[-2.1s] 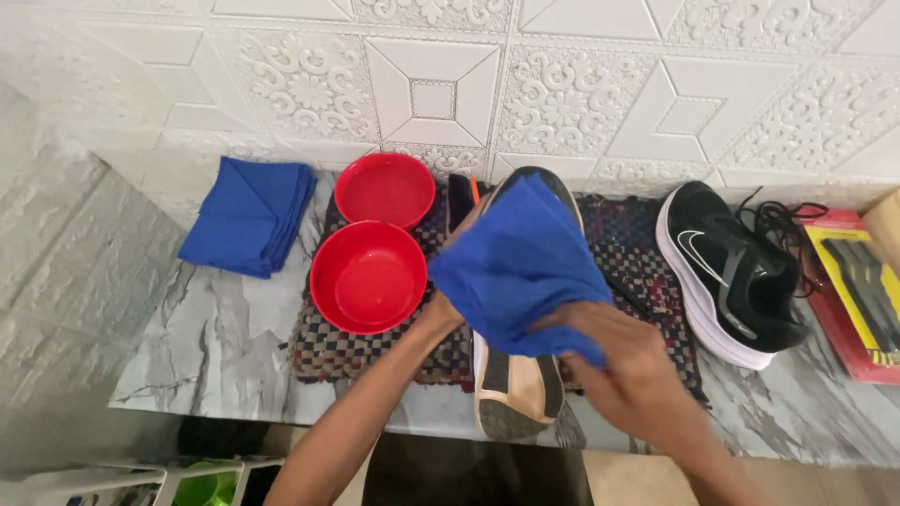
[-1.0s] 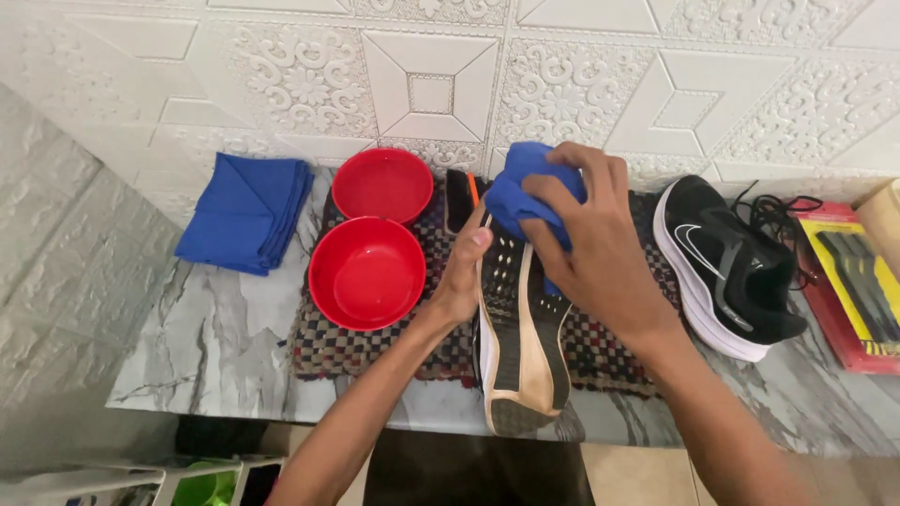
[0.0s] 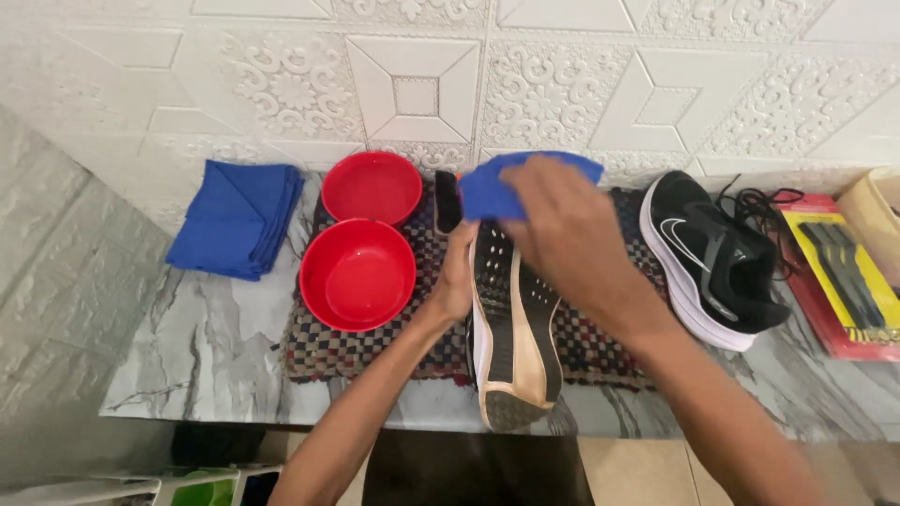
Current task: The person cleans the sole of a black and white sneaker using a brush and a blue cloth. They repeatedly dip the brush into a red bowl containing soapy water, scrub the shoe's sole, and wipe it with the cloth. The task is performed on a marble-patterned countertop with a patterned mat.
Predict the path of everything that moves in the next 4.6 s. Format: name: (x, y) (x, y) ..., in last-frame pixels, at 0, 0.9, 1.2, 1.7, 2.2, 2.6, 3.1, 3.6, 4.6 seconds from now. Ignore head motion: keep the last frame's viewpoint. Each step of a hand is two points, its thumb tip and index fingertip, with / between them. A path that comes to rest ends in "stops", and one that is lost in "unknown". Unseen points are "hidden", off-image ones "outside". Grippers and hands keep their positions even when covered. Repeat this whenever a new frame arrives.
black and white sneaker: (516, 299) (516, 300) (515, 269) (515, 299) (518, 297) (509, 295) (499, 302) (532, 295) (519, 299)
blue cloth: (517, 183) (530, 216) (493, 320) (534, 193) (575, 269) (512, 182) (535, 211) (691, 162) (561, 241)
left hand: (467, 222)/(486, 194) (472, 223)/(504, 200) (466, 200)/(507, 181) (461, 231)/(509, 193) (485, 248)/(510, 186) (482, 244)/(515, 221) (476, 228)/(504, 241) (490, 227)/(525, 202) (478, 224)/(529, 231)
right hand: (498, 212)/(497, 177) (510, 234)/(521, 192) (474, 347)/(475, 331) (526, 200)/(526, 205) (592, 276)/(587, 281) (493, 223)/(511, 196) (488, 254)/(505, 224) (701, 148)/(696, 137) (567, 255)/(572, 223)

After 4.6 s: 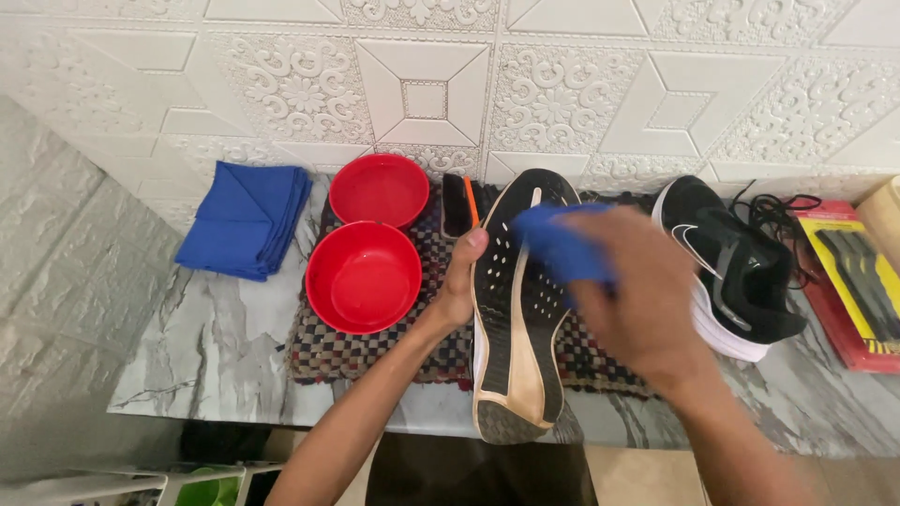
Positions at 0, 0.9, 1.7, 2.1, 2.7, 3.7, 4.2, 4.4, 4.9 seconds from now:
black and white sneaker: (522, 304) (524, 297) (518, 306) (514, 301) (511, 299) (522, 300) (526, 306) (533, 319) (529, 319)
blue cloth: (565, 246) (520, 283) (559, 237) (614, 330) (686, 179) (604, 231) stops
small black brush: (612, 283) (612, 283) (612, 283) (612, 283) (612, 283) (593, 283) (495, 173) (411, 164) (358, 188)
left hand: (481, 228)/(533, 235) (489, 243)/(522, 243) (483, 229)/(522, 228) (472, 226)/(515, 221) (465, 229)/(505, 206) (495, 238)/(524, 212) (504, 257)/(540, 209) (511, 262)/(547, 216) (506, 255)/(541, 209)
right hand: (571, 261)/(576, 228) (507, 322)/(504, 314) (575, 233)/(560, 224) (639, 316)/(615, 306) (714, 172)/(708, 153) (600, 302)/(597, 268) (599, 190)/(583, 173) (478, 169)/(471, 160) (415, 186)/(408, 177)

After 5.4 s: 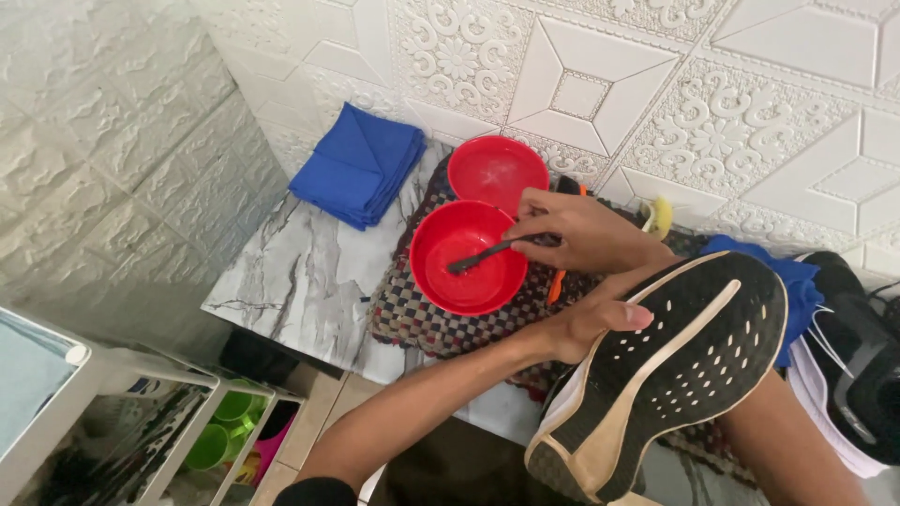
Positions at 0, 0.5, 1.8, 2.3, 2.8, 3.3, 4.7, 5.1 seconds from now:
black and white sneaker: (652, 368) (658, 373) (632, 357) (633, 347) (632, 344) (620, 346) (618, 350) (627, 351)
small black brush: (503, 247) (506, 239) (774, 303) (849, 221) (836, 215) (757, 334) (797, 311) (832, 289)
left hand: (656, 305)/(711, 284) (664, 304)/(715, 271) (642, 287)/(688, 243) (631, 282)/(678, 232) (630, 278)/(675, 229) (630, 271)/(679, 237) (630, 275)/(675, 236) (626, 277)/(670, 243)
right hand: (514, 253)/(510, 241) (524, 235)/(513, 223) (698, 297)/(742, 268) (713, 236)/(779, 225) (712, 243)/(759, 226) (645, 328)/(694, 294) (646, 327)/(706, 291) (675, 292)/(752, 269)

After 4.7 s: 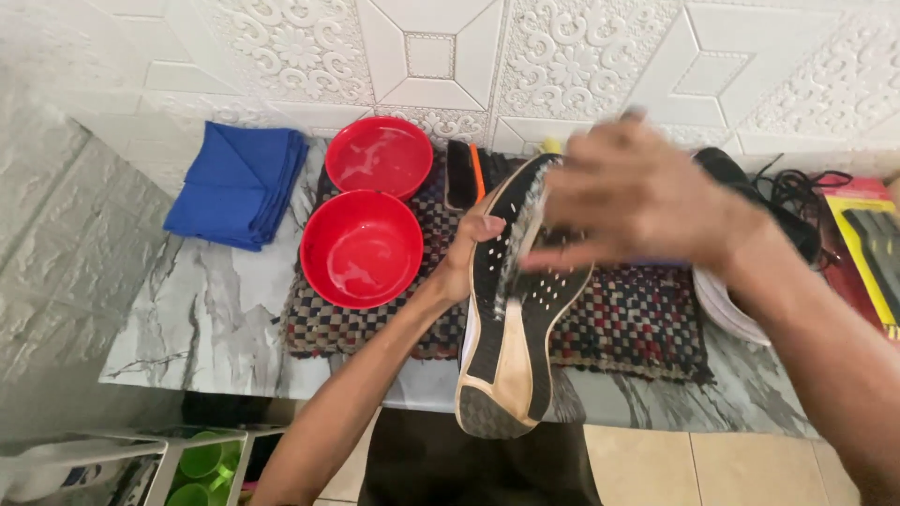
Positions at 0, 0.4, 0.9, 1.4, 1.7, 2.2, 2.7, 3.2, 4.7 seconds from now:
black and white sneaker: (517, 298) (529, 296) (516, 284) (528, 284) (526, 289) (525, 285) (525, 281) (525, 285) (523, 291)
small black brush: (565, 225) (579, 194) (572, 177) (571, 312) (548, 284) (539, 288) (543, 257) (588, 235) (602, 140)
left hand: (505, 223)/(546, 173) (506, 225)/(546, 180) (493, 212)/(528, 157) (501, 212)/(520, 162) (499, 216)/(520, 164) (496, 212)/(520, 165) (492, 215)/(500, 165) (500, 213)/(532, 158) (505, 222)/(544, 166)
right hand: (516, 271)/(563, 220) (532, 230)/(595, 188) (541, 213)/(608, 174) (607, 375)/(591, 317) (565, 348)/(559, 289) (541, 345)/(549, 295) (549, 301)/(555, 259) (617, 283)/(597, 237) (578, 173)/(594, 155)

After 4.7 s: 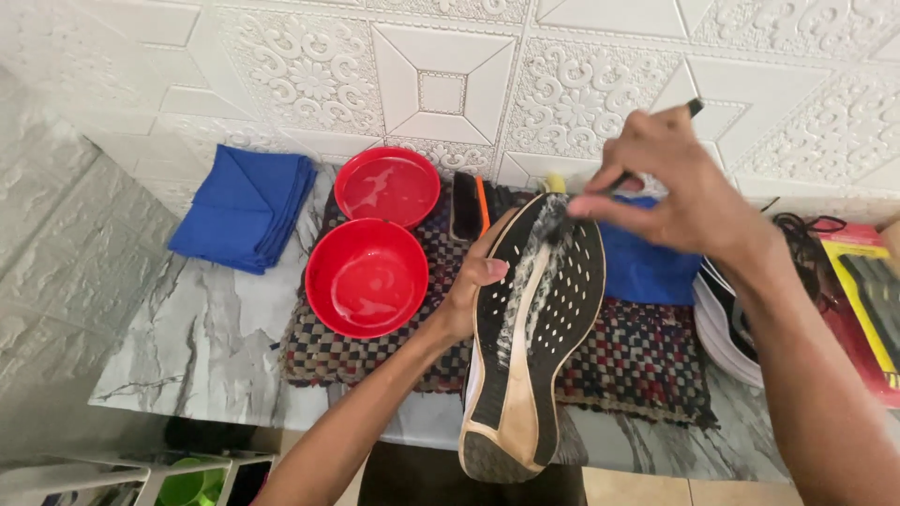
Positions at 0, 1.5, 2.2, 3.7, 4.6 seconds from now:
small black brush: (607, 188) (586, 238) (554, 282) (635, 192) (600, 312)
left hand: (511, 265)/(549, 209) (508, 261)/(547, 208) (506, 256)/(544, 205) (501, 270)/(543, 210) (496, 256)/(535, 196)
right hand: (583, 219)/(599, 202) (544, 278)/(567, 255) (530, 311)/(553, 285) (584, 215)/(607, 209) (561, 333)/(595, 322)

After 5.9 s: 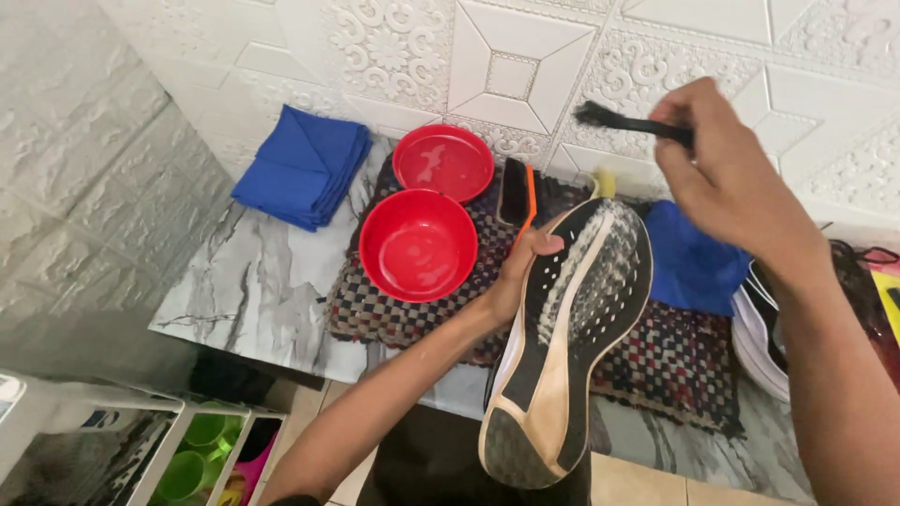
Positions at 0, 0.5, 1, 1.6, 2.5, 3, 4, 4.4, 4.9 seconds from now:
black and white sneaker: (568, 333) (539, 351) (528, 357) (541, 350) (539, 355) (547, 365) (553, 278) (553, 281) (549, 285)
small black brush: (644, 126) (478, 164) (459, 178) (439, 245) (464, 201) (458, 228) (682, 243) (610, 310) (662, 249)
left hand: (558, 241)/(603, 211) (523, 261)/(557, 229) (522, 263)/(552, 232) (519, 274)/(551, 249) (494, 276)/(530, 240) (510, 273)/(548, 223) (530, 208)/(577, 173) (536, 214)/(580, 175) (525, 216)/(563, 207)
right hand: (659, 145)/(653, 130) (491, 167)/(478, 157) (477, 184)/(463, 169) (455, 234)/(447, 227) (478, 213)/(464, 202) (477, 227)/(465, 219) (627, 268)/(669, 251) (595, 317)/(622, 288) (620, 263)/(660, 249)

